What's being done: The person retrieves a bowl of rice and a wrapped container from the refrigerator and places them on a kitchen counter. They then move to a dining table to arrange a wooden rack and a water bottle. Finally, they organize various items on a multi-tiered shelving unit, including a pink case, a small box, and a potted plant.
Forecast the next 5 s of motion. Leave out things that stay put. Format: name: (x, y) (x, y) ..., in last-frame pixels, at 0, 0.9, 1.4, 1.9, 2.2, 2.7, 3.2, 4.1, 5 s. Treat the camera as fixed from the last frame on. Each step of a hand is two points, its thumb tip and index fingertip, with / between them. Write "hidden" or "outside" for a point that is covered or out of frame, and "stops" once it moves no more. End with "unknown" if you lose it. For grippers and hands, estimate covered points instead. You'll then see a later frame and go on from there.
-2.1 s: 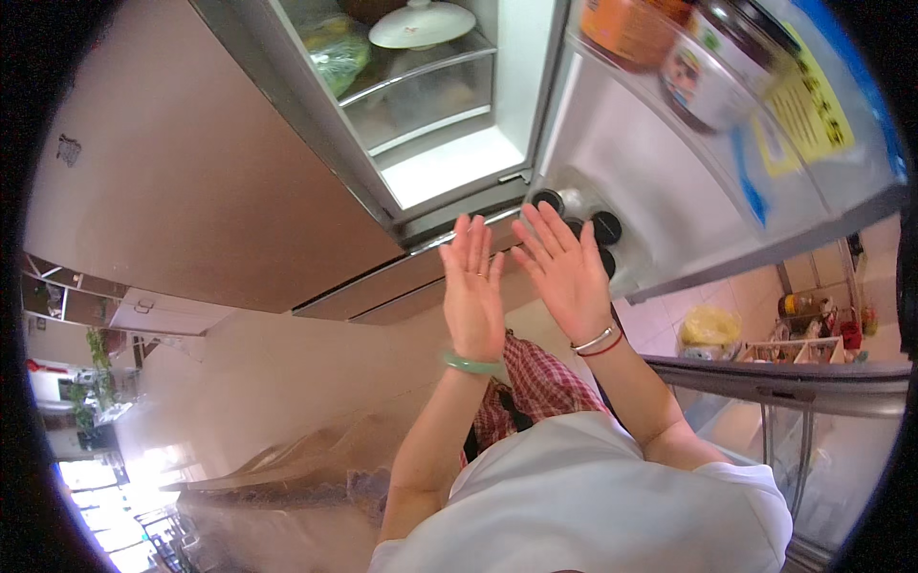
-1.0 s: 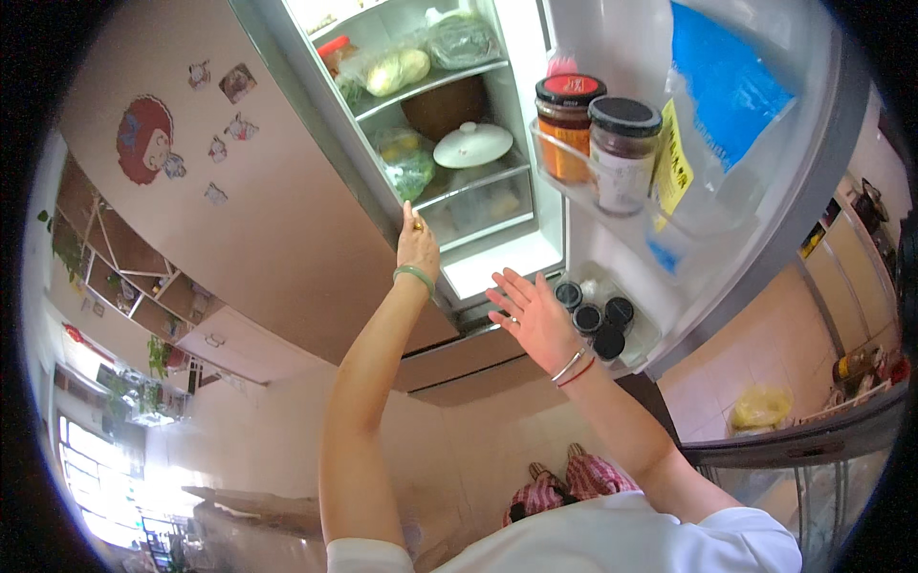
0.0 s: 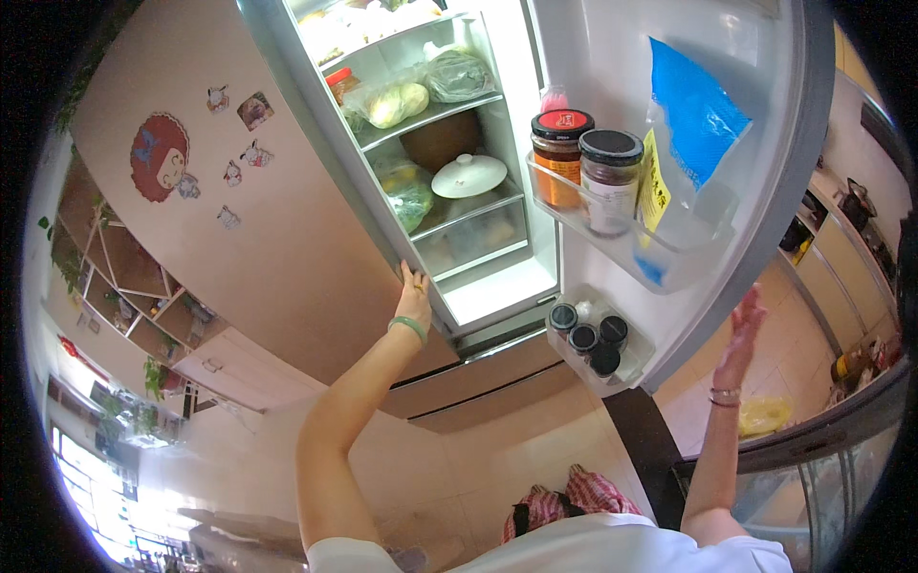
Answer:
right refrigerator door: (674, 186) (672, 194) (523, 217) (510, 189) (504, 169) (500, 148) (494, 195) (478, 159) (478, 159)
left hand: (426, 315)/(423, 288) (426, 319)/(421, 289) (430, 310)/(441, 282) (434, 357)/(432, 321) (476, 345)/(448, 313) (445, 319)/(430, 306) (443, 304)/(396, 296) (427, 390)/(411, 385) outside
right hand: (763, 311)/(753, 287) (630, 380)/(682, 335) (487, 361)/(531, 300) (447, 325)/(455, 283) (434, 326)/(435, 281) (434, 305)/(404, 293) (424, 280)/(390, 281) (413, 403)/(402, 406) outside

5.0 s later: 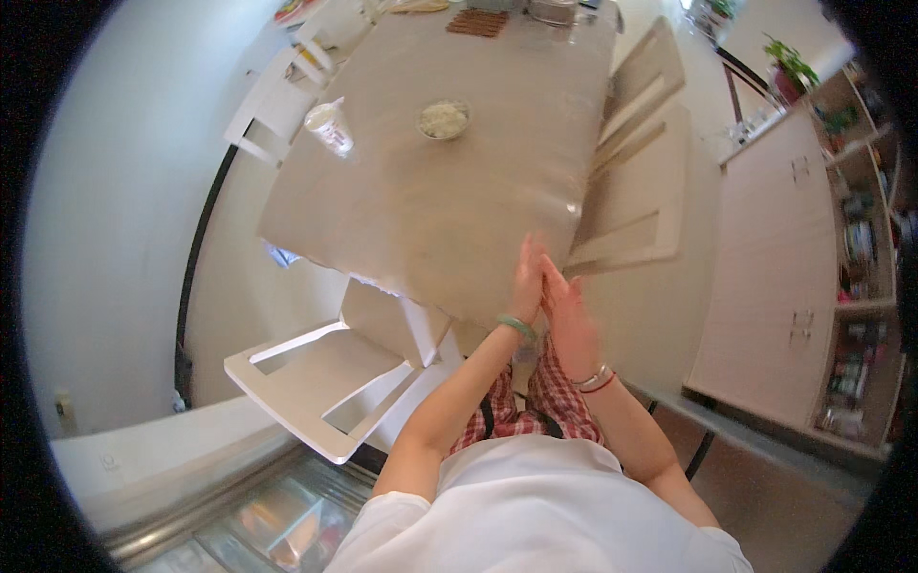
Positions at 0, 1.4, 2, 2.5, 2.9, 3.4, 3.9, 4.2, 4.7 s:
bowl of rice: (443, 120) (432, 150) (390, 365) (389, 512) (395, 560) outside outside outside outside
left hand: (537, 250)/(540, 236) (403, 169)/(410, 157) (370, 401)/(375, 376) (400, 536)/(396, 516) outside/(407, 561) outside outside outside outside/(278, 572)
right hand: (579, 286)/(550, 255) (465, 108)/(448, 127) (400, 295)/(391, 311) (360, 467)/(367, 470) (353, 531)/(371, 529) (350, 565)/(370, 561) outside outside (251, 551)/(261, 549)

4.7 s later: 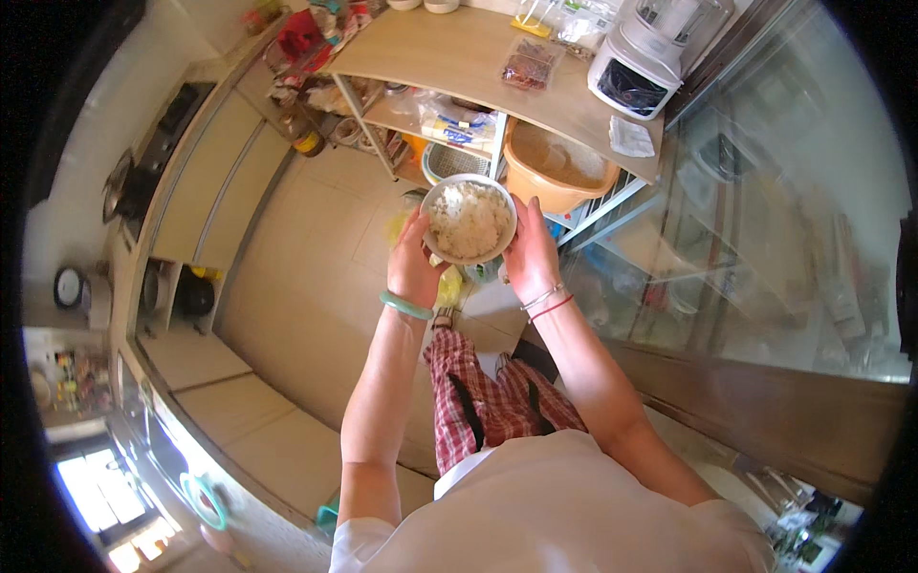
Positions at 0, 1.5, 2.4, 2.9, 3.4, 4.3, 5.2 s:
bowl of rice: (468, 219) (483, 38) (483, 38) (483, 38) hidden hidden hidden
left hand: (420, 214)/(427, 202) (436, 57)/(447, 64) (605, 345)/(627, 346) (731, 429)/(737, 438) (772, 411)/(774, 423) (791, 416)/(791, 421) (826, 359)/(825, 360)
right hand: (539, 198)/(506, 192) (535, 65)/(516, 72) (654, 406)/(644, 372) (707, 502)/(723, 477) (744, 484)/(757, 464) (775, 463)/(783, 448) (817, 401)/(820, 388)

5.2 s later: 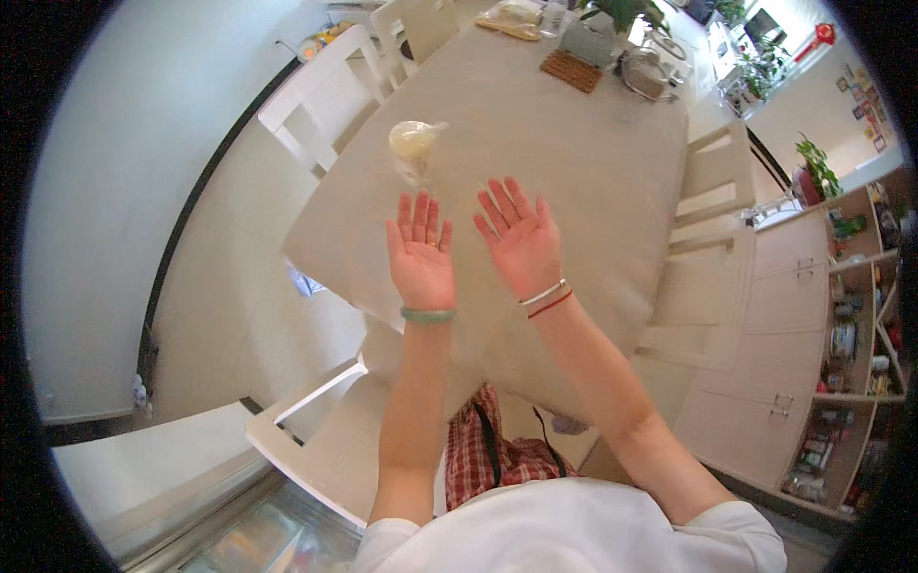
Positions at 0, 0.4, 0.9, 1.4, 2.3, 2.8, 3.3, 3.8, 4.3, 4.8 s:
plastic-wrapped cup: (415, 149) (415, 149) (428, 166) (440, 321) outside outside outside outside outside outside
left hand: (388, 222)/(407, 196) (365, 152)/(375, 146) (389, 163)/(404, 152) (406, 360)/(405, 323) outside outside outside outside outside outside
right hand: (542, 195)/(506, 180) (479, 129)/(456, 131) (468, 138)/(448, 143) (468, 351)/(452, 294) outside outside outside unknown

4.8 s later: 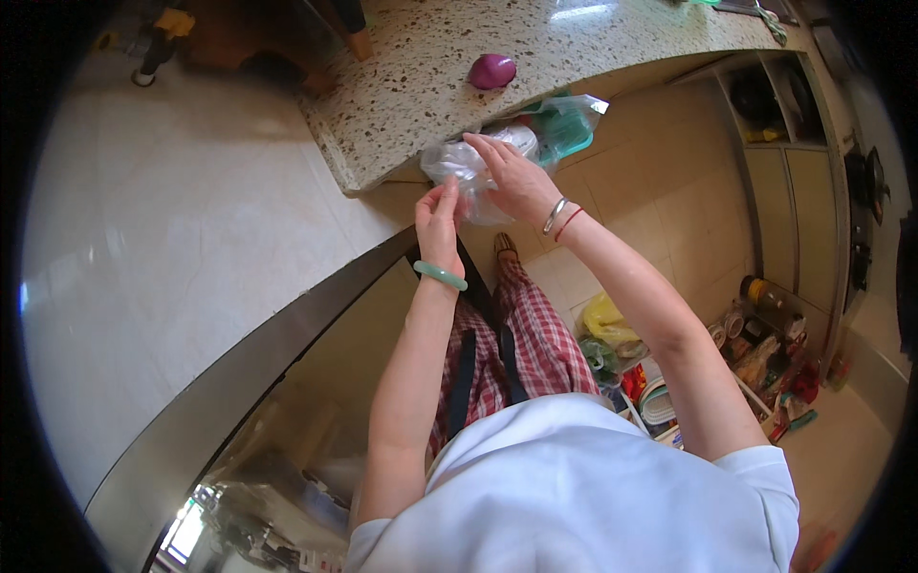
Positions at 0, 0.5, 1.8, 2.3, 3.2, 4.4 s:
plastic-wrapped cup: (505, 146) (498, 139) (485, 152) (507, 133) (524, 96) hidden
clear plastic bin liner: (466, 175) (462, 168) (493, 170) (507, 156) (530, 97) hidden
left hand: (450, 181)/(452, 183) (432, 154)/(446, 148) (507, 169)/(512, 153) (492, 142)/(484, 124) (416, 157)/(445, 128) outside
right hand: (487, 183)/(470, 144) (476, 179)/(474, 177) (580, 90)/(578, 97) (568, 92)/(567, 95) (567, 88)/(505, 95) (258, 563)/outside

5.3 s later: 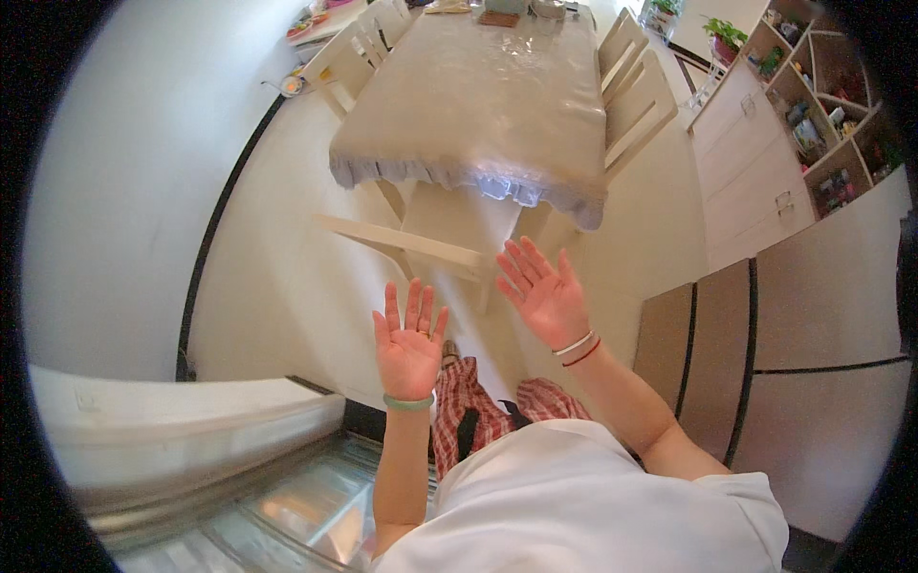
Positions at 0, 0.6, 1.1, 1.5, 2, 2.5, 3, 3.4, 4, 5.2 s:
left hand: (374, 312)/(392, 283) (453, 166)/(478, 148) (618, 129)/(632, 120) unknown
right hand: (565, 249)/(525, 239) (622, 182)/(586, 158) (719, 140)/(691, 119) (710, 84)/(686, 70) (678, 42)/(658, 35) (667, 16)/(653, 14) outside/(583, 4) (549, 7)/(541, 19) (545, 3)/(539, 15) outside

